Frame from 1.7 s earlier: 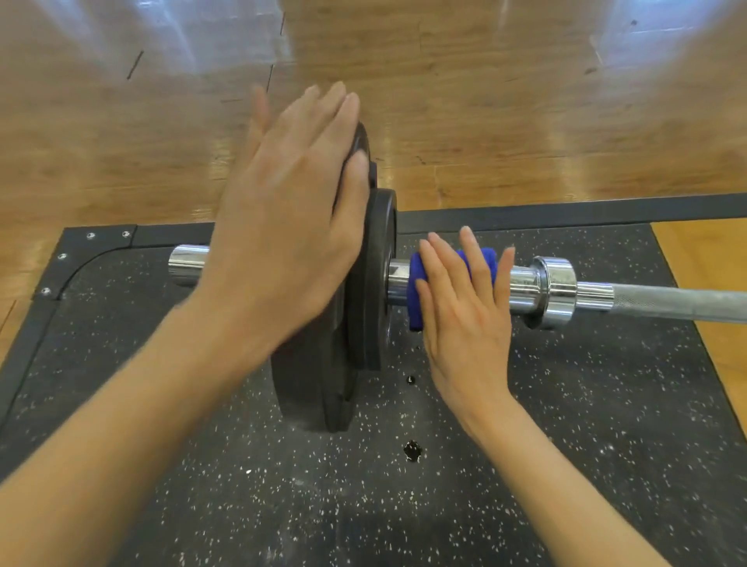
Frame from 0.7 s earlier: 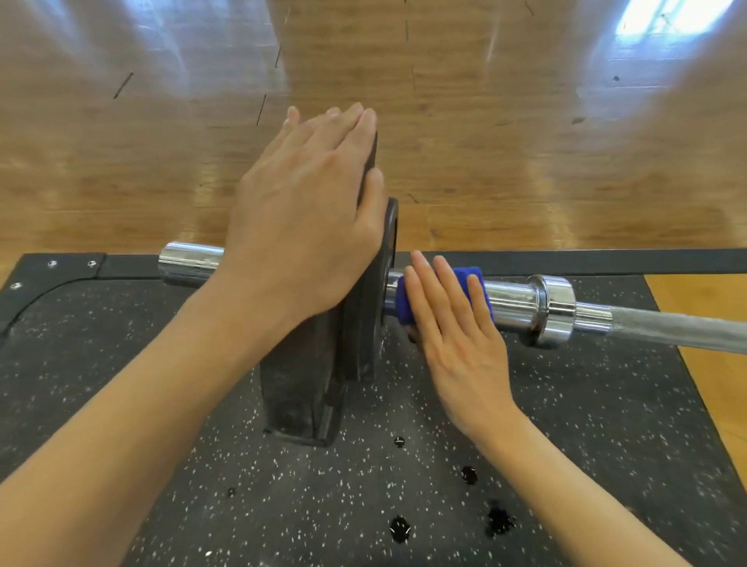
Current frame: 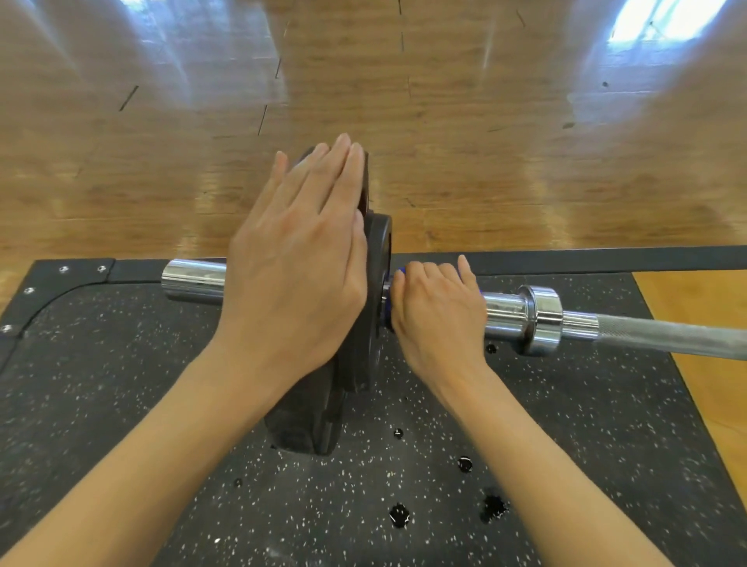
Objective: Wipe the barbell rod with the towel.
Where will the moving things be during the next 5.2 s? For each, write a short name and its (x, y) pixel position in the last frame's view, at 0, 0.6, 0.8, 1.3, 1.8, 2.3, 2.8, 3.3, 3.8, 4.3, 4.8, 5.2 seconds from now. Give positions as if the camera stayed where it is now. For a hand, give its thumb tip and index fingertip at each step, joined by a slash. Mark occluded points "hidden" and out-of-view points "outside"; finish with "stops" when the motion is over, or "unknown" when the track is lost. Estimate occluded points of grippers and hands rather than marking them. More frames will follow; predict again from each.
blue towel: (434, 304) (434, 337) (443, 348) (431, 389) (418, 413) (486, 446) (493, 454) (476, 443) (495, 494) (505, 562) outside outside
steel barbell with black plates: (455, 310) (458, 359) (457, 368) (464, 437) (467, 502) (463, 489) (463, 495) (443, 507) (464, 557) outside outside outside
left hand: (347, 208)/(346, 144) (364, 271)/(354, 191) (396, 272)/(379, 197) (334, 402)/(336, 291) (339, 538)/(313, 398) (419, 493)/(380, 390) (438, 520)/(380, 412) (440, 546)/(377, 428) (444, 558)/(380, 432) outside/(363, 541) outside outside/(349, 547)
right hand: (406, 263)/(411, 291) (403, 342)/(403, 303) (402, 364)/(403, 318) (407, 388)/(395, 371) (394, 387)/(395, 399) (429, 418)/(430, 416) (444, 460)/(456, 415) (440, 397)/(444, 409) (450, 467)/(457, 482) (433, 545)/(443, 520) outside/(492, 551) outside/(436, 559)

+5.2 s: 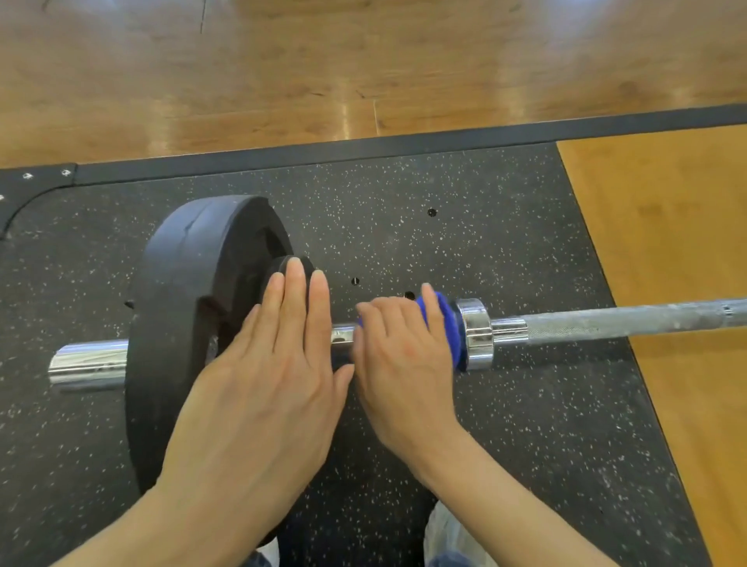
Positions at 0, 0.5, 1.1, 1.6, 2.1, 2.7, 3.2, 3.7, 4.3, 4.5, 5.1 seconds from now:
blue towel: (420, 327) (413, 297) (413, 270) (414, 264) (417, 227) (418, 200) (410, 149) (411, 161) (414, 188) (402, 206) (411, 257)
steel barbell with black plates: (383, 341) (381, 311) (380, 271) (377, 259) (377, 214) (379, 175) (382, 150) (380, 150) (377, 181) (377, 201) (381, 262)
left hand: (335, 350)/(296, 269) (345, 288)/(319, 225) (362, 308)/(322, 235) (353, 265)/(326, 195) (360, 187)/(317, 121) (370, 149)/(341, 88) (361, 115)/(321, 62) (359, 144)/(325, 85) (379, 151)/(328, 93) (378, 190)/(331, 132) (378, 259)/(331, 200)
right hand: (373, 320)/(372, 318) (379, 279)/(386, 284) (377, 277)/(381, 246) (368, 266)/(378, 230) (395, 251)/(403, 197) (401, 234)/(396, 174) (388, 128)/(395, 151) (383, 159)/(397, 167) (388, 197)/(393, 197) (380, 184)/(384, 202) (374, 278)/(391, 253)

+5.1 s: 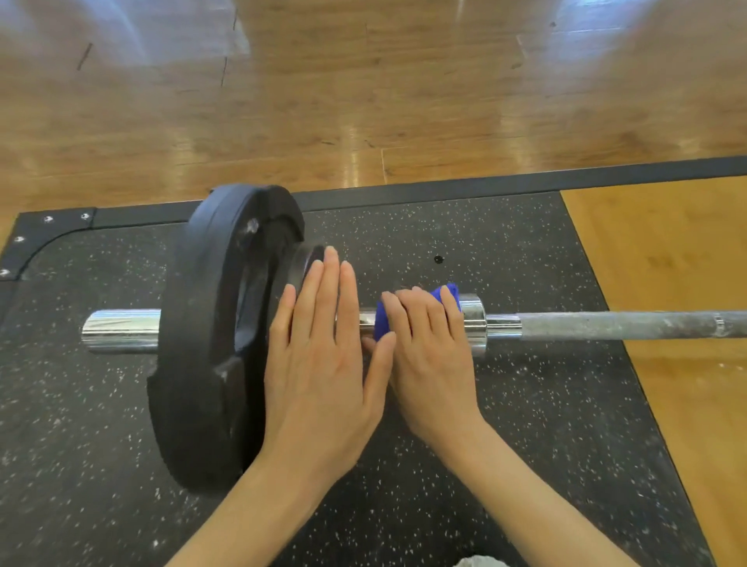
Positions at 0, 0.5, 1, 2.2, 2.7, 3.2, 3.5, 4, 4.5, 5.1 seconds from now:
blue towel: (418, 312) (481, 307) (593, 315) (470, 322) (462, 335) (459, 331) (463, 325) (465, 334) (466, 370) (476, 440)
steel barbell with black plates: (388, 326) (398, 341) (405, 335) (402, 337) (399, 338) (399, 338) (401, 341) (404, 347) (407, 393) (409, 457)
left hand: (385, 325)/(339, 263) (418, 353)/(393, 285) (404, 336)/(392, 285) (394, 343)/(385, 294) (398, 322)/(384, 281) (401, 322)/(391, 290) (402, 320)/(394, 292) (400, 329)/(397, 313) (406, 389)/(399, 350) (412, 429)/(391, 383)
right hand: (380, 334)/(397, 307) (494, 271)/(475, 252) (614, 271)/(592, 245) (449, 268)/(438, 287) (447, 342)/(447, 312) (444, 305)/(442, 301) (442, 328)/(443, 319) (437, 317)/(433, 315) (452, 396)/(444, 367) (465, 444)/(454, 412)

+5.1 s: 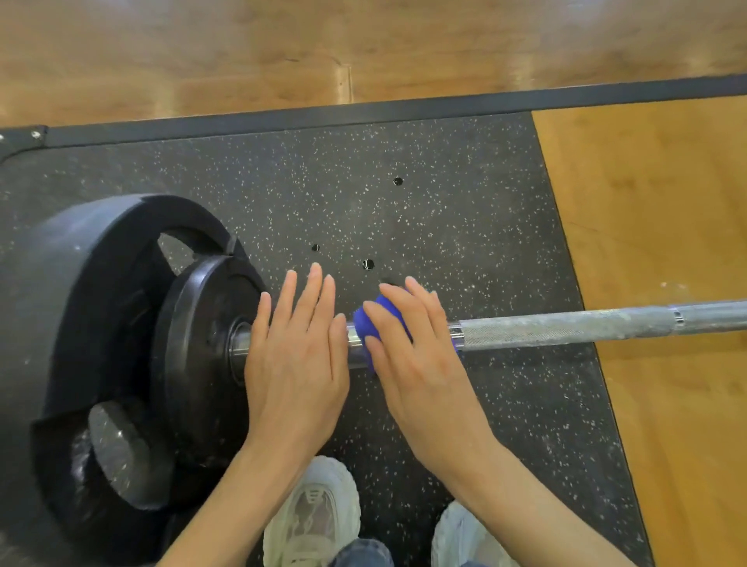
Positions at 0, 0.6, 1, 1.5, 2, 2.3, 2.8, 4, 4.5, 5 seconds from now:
blue towel: (394, 327) (395, 360) (389, 350) (403, 346) (387, 271) (387, 239) (388, 199) (394, 130) (441, 143) (448, 174)
steel barbell with black plates: (333, 344) (333, 382) (335, 390) (333, 357) (334, 286) (334, 252) (334, 212) (341, 127) (340, 144) (340, 172)
left hand: (332, 315)/(323, 281) (334, 361)/(327, 319) (334, 369)/(327, 321) (331, 330)/(324, 285) (334, 244)/(330, 216) (339, 225)/(340, 197) (340, 171)/(344, 160) (336, 82)/(349, 101) (335, 104)/(347, 103) (331, 144)/(345, 139)
right hand: (381, 328)/(379, 306) (374, 333)/(381, 346) (368, 319)/(392, 358) (387, 366)/(384, 330) (379, 269)/(379, 242) (379, 238)/(380, 206) (381, 207)/(384, 173) (383, 148)/(376, 111) (433, 143)/(433, 117) (437, 185)/(429, 157)

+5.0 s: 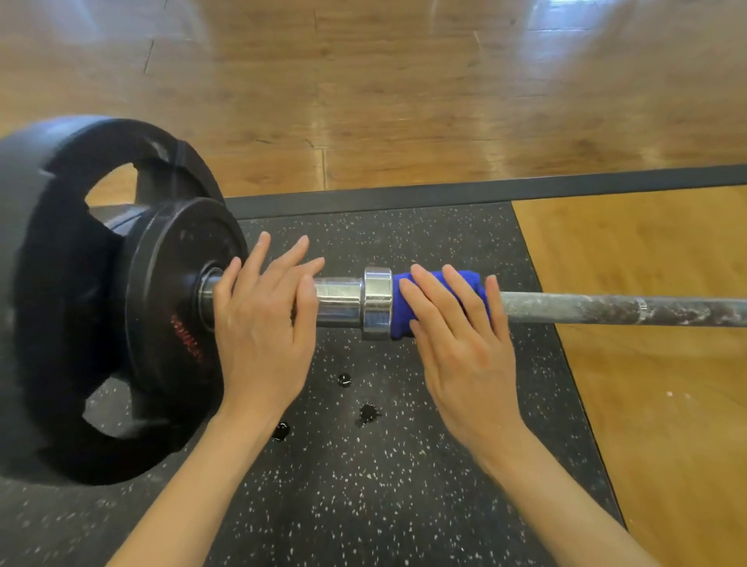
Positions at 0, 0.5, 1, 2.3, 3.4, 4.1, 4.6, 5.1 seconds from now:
blue towel: (437, 303) (434, 356) (466, 403) (465, 446) (475, 542) outside outside outside
steel barbell with black plates: (309, 300) (308, 361) (314, 414) (306, 458) outside outside outside outside
left hand: (298, 274)/(316, 258) (364, 314)/(363, 280) (375, 370)/(378, 349) (362, 406)/(369, 411) (374, 547)/(378, 477) outside/(395, 529) outside/(396, 551) outside
right hand: (424, 316)/(414, 281) (414, 316)/(413, 346) (455, 368)/(446, 385) (457, 417)/(451, 397) (467, 526)/(448, 496) outside outside outside

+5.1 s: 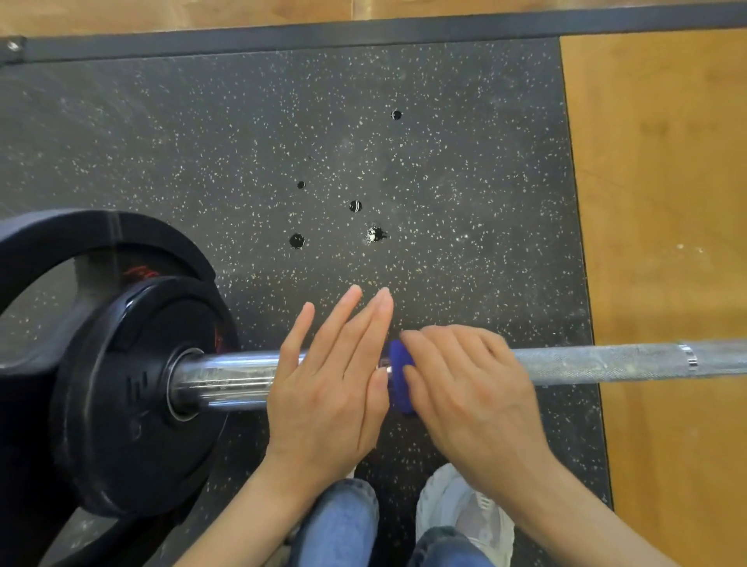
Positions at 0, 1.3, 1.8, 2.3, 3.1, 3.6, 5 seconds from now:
blue towel: (434, 369) (450, 220) (474, 166) (446, 136) (452, 140) (443, 179) (530, 203)
steel barbell with black plates: (303, 378) (313, 217) (318, 155) (318, 127) (318, 129) (311, 164) (317, 189)
left hand: (376, 348)/(376, 297) (361, 166)/(382, 170) (366, 101)/(386, 96) (369, 73)/(389, 91) (367, 75)/(382, 97) (360, 121)/(375, 117) (419, 177)/(427, 151)
right hand: (423, 348)/(419, 343) (411, 226)/(420, 182) (438, 170)/(451, 125) (402, 143)/(414, 95) (421, 128)/(417, 138) (414, 178)/(412, 167) (509, 174)/(505, 167)

